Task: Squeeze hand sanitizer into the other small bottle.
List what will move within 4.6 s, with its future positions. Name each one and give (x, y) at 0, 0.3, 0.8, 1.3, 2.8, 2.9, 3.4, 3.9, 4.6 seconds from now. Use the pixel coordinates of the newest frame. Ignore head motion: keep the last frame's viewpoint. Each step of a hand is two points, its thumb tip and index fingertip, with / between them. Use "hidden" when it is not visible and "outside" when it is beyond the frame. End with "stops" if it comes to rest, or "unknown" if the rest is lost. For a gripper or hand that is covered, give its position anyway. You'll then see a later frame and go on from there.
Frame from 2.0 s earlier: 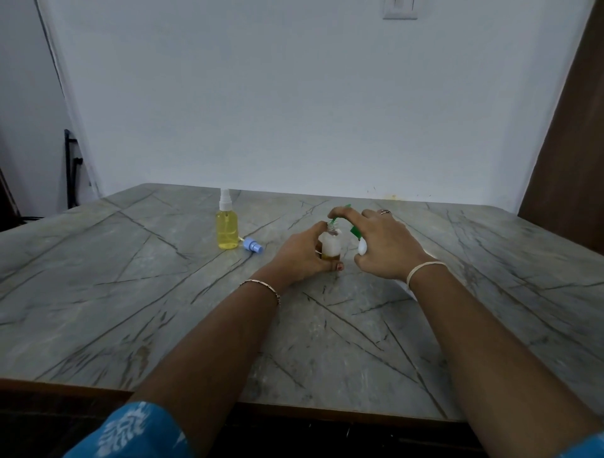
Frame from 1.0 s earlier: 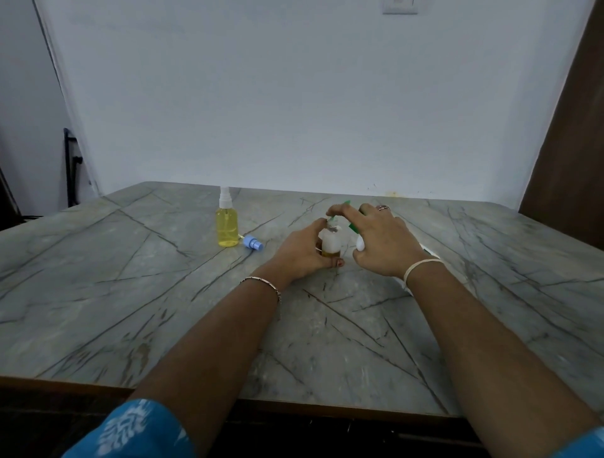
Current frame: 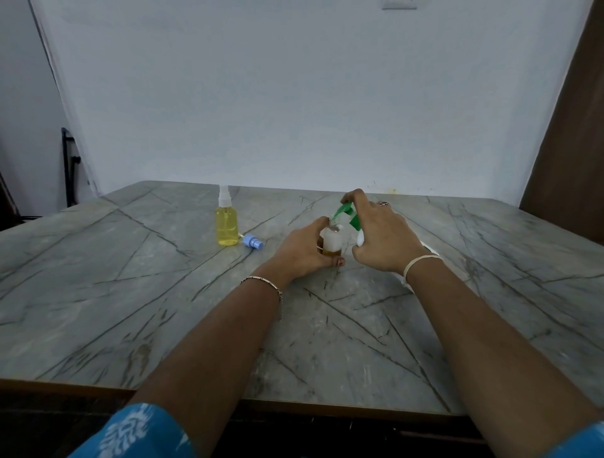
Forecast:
right hand: (354, 245)/(345, 204) (349, 248)/(340, 197) (348, 252)/(342, 201) (342, 246)/(341, 206) (345, 246)/(338, 206) (345, 247)/(339, 206) (347, 248)/(340, 206) (351, 251)/(344, 191) (363, 258)/(346, 191)

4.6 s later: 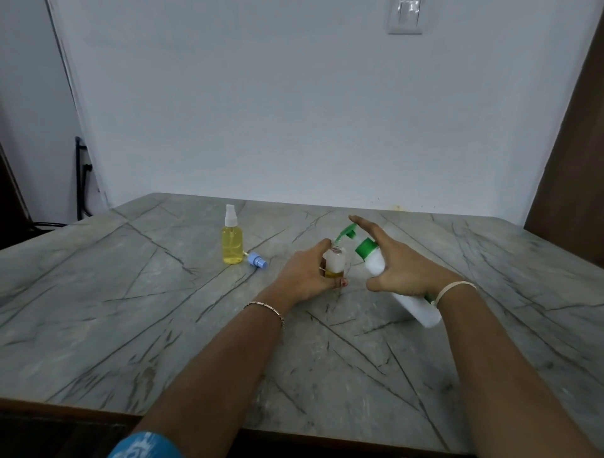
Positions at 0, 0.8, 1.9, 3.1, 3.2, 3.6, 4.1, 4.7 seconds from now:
right hand: (365, 282)/(349, 215) (358, 286)/(342, 225) (356, 273)/(340, 231) (355, 271)/(341, 232) (355, 271)/(340, 231) (357, 271)/(342, 233) (358, 268)/(339, 229) (360, 267)/(342, 229)

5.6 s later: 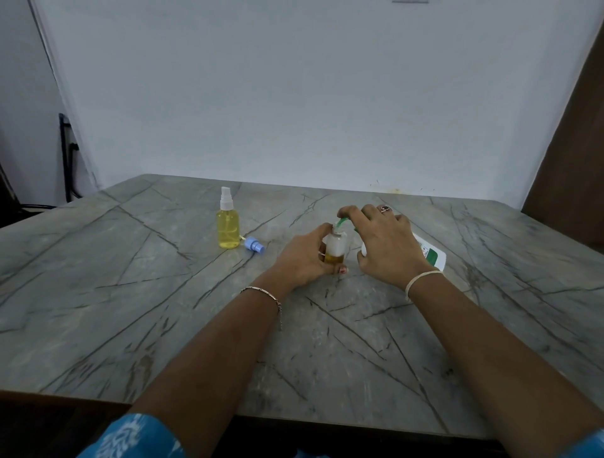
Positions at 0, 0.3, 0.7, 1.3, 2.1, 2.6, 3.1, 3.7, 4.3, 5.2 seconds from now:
right hand: (356, 251)/(342, 211) (361, 253)/(343, 208) (358, 250)/(341, 208) (360, 249)/(343, 205) (361, 251)/(346, 194) (357, 250)/(346, 202) (356, 250)/(344, 209) (348, 251)/(352, 202) (361, 263)/(344, 200) (356, 256)/(342, 212)

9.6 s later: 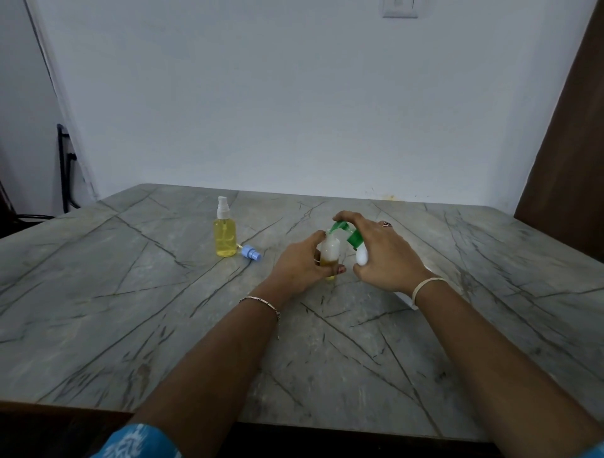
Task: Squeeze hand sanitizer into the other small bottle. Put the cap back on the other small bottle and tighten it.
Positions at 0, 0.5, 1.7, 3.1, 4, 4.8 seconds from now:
white sanitizer bottle with green pump: (381, 265) (382, 266) (379, 267) (379, 265) (381, 261) (389, 242)
right hand: (352, 264)/(336, 217) (352, 264)/(339, 218) (351, 263)/(336, 216) (350, 263)/(338, 217) (353, 261)/(342, 200) (373, 225)/(414, 178)

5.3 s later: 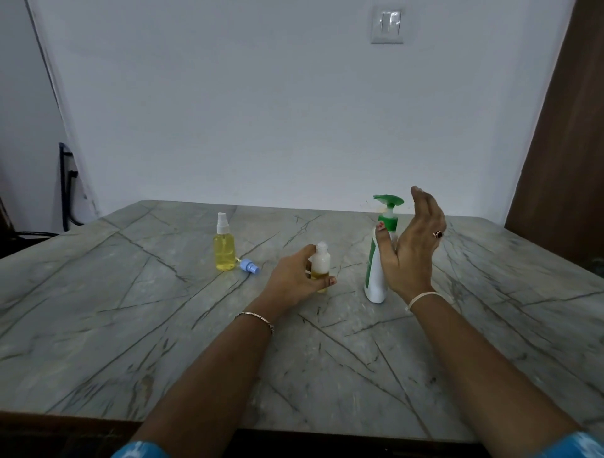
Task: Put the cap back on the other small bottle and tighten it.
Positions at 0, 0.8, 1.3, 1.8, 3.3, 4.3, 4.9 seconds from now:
small clear bottle, partly filled: (321, 268) (258, 272) (230, 271) (233, 272) (280, 271) stops
blue spray cap with tube: (248, 266) (249, 265) (249, 264) (263, 257) (294, 199) (277, 238) (277, 243)
left hand: (336, 277)/(323, 246) (274, 284)/(262, 249) (247, 281)/(233, 251) (250, 281)/(236, 252) (292, 280)/(277, 254) (291, 280)/(283, 255) (291, 273)/(285, 260)
right hand: (382, 221)/(414, 190) (279, 253)/(278, 246) (242, 264)/(250, 255) (256, 255)/(263, 253) (286, 199)/(296, 213) (273, 242)/(276, 239) (264, 255)/(285, 245)

